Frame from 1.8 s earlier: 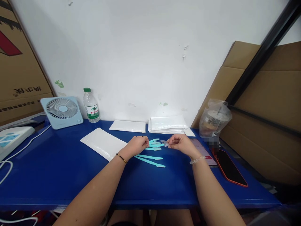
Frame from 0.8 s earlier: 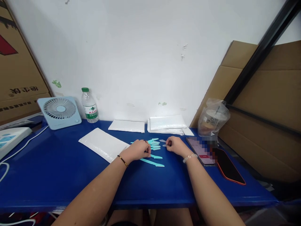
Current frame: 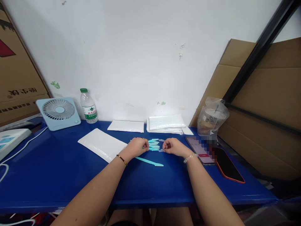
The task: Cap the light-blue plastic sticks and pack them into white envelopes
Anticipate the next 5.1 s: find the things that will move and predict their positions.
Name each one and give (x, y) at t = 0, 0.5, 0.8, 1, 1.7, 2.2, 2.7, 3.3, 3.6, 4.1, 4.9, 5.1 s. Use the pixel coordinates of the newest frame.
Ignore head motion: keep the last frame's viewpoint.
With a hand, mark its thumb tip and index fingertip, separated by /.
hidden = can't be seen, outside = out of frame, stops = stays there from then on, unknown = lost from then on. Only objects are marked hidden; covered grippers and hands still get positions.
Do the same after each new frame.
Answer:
white padded envelope: (102, 144) (102, 144) (102, 144) (102, 144) (102, 144) (102, 144) (102, 144) (102, 144) (102, 144) (108, 149) (139, 145) (143, 145)
bunch of light-blue plastic sticks: (153, 145) (153, 145) (153, 145) (153, 145) (153, 145) (149, 149) (147, 155) (154, 188) hidden (154, 198) (148, 150) hidden
left hand: (148, 149)/(147, 149) (150, 150)/(150, 146) (150, 162)/(150, 161) (149, 148)/(149, 149) (149, 148)/(149, 142) (147, 151)/(148, 148) (147, 153)/(150, 148) (151, 132)/(156, 123) (166, 146)/(170, 140) (97, 157)/(119, 140) (147, 147)/(149, 133) (149, 146)/(149, 130)
right hand: (165, 151)/(164, 150) (161, 143)/(161, 144) (164, 142)/(164, 142) (165, 141)/(166, 141) (158, 145)/(158, 145) (156, 153)/(152, 148) (156, 155)/(153, 149) (152, 159)/(153, 161) (151, 164)/(152, 171) (152, 160)/(154, 162) (159, 121)/(160, 127) (150, 118)/(154, 125)

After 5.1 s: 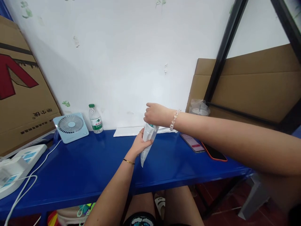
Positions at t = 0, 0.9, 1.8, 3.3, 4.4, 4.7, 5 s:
white padded envelope: (148, 141) (149, 144) (162, 121) stops
white padded envelope: (128, 132) (128, 132) (128, 132) (141, 119) (127, 135) (122, 140) (122, 140)
bunch of light-blue plastic sticks: hidden hidden hidden (157, 135) (156, 141) (159, 140) (161, 138)
left hand: (152, 140)/(150, 130) (147, 133)/(148, 130) (126, 135)/(126, 136) (142, 115)/(137, 113) unknown
right hand: (150, 119)/(154, 124) (148, 127)/(150, 126) (149, 126)/(148, 120) (152, 132)/(151, 137) (159, 135)/(160, 142) stops

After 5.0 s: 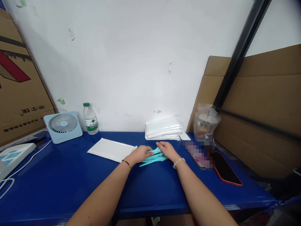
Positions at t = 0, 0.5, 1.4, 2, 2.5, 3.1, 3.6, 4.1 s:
bunch of light-blue plastic sticks: (153, 156) (150, 161) stops
left hand: (149, 146)/(148, 148) (150, 151)/(150, 150) (150, 153)/(148, 151) (150, 155)/(149, 152) (150, 154)/(148, 152) (151, 154)/(149, 155) (155, 165)/(153, 164) (151, 154)/(149, 152)
right hand: (157, 143)/(160, 151) (161, 146)/(163, 149) (163, 154)/(164, 152) (162, 155)/(164, 153) (164, 155)/(166, 153) (162, 156)/(163, 156) (165, 151)/(165, 152) (164, 151)/(164, 150)

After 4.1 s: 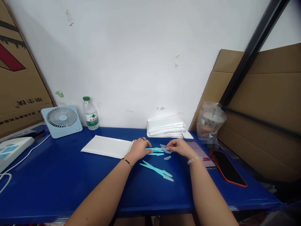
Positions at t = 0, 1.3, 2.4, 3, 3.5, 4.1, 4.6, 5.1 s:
left hand: (153, 152)/(151, 149) (157, 166)/(158, 158) (150, 140)/(149, 144) (150, 141)/(150, 145) (150, 141)/(151, 146) (156, 157)/(155, 159) (153, 151)/(152, 154) (155, 153)/(154, 155)
right hand: (167, 149)/(167, 148) (167, 146)/(166, 147) (168, 137)/(166, 136) (166, 139)/(165, 138) (168, 139)/(166, 138) (168, 156)/(168, 154) (170, 155)/(170, 154) (165, 156)/(166, 155)

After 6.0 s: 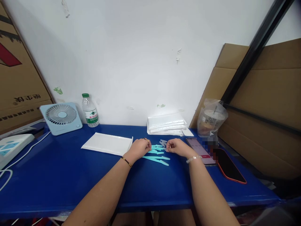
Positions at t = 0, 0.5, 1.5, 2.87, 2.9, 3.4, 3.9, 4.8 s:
left hand: (150, 149)/(150, 150) (153, 152)/(153, 152) (152, 141)/(151, 144) (147, 150)/(147, 151) (147, 150)/(147, 151) (152, 144)/(150, 144) (153, 143)/(151, 144) (149, 147)/(149, 147)
right hand: (167, 151)/(168, 151) (164, 153)/(164, 153) (168, 145)/(168, 145) (173, 150)/(170, 148) (173, 149)/(169, 147) (165, 136)/(166, 133) (164, 135)/(165, 138) (167, 145)/(166, 145)

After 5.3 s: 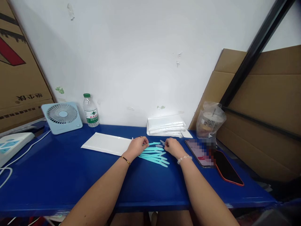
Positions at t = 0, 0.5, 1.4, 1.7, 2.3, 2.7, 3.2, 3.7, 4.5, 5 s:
left hand: (149, 145)/(148, 145) (149, 145)/(149, 145) (147, 147)/(147, 149) (147, 146)/(147, 148) (150, 146)/(149, 144) (148, 148)/(147, 150) (151, 145)/(149, 146) (152, 143)/(150, 144) (153, 157)/(153, 140) (154, 158)/(152, 153)
right hand: (167, 146)/(166, 147) (162, 144)/(161, 145) (166, 148)/(164, 147) (168, 148)/(165, 148) (168, 141)/(164, 141) (170, 141)/(167, 139) (169, 137)/(169, 134) (167, 134)/(168, 135) (157, 148)/(154, 146) (159, 159)/(155, 154)

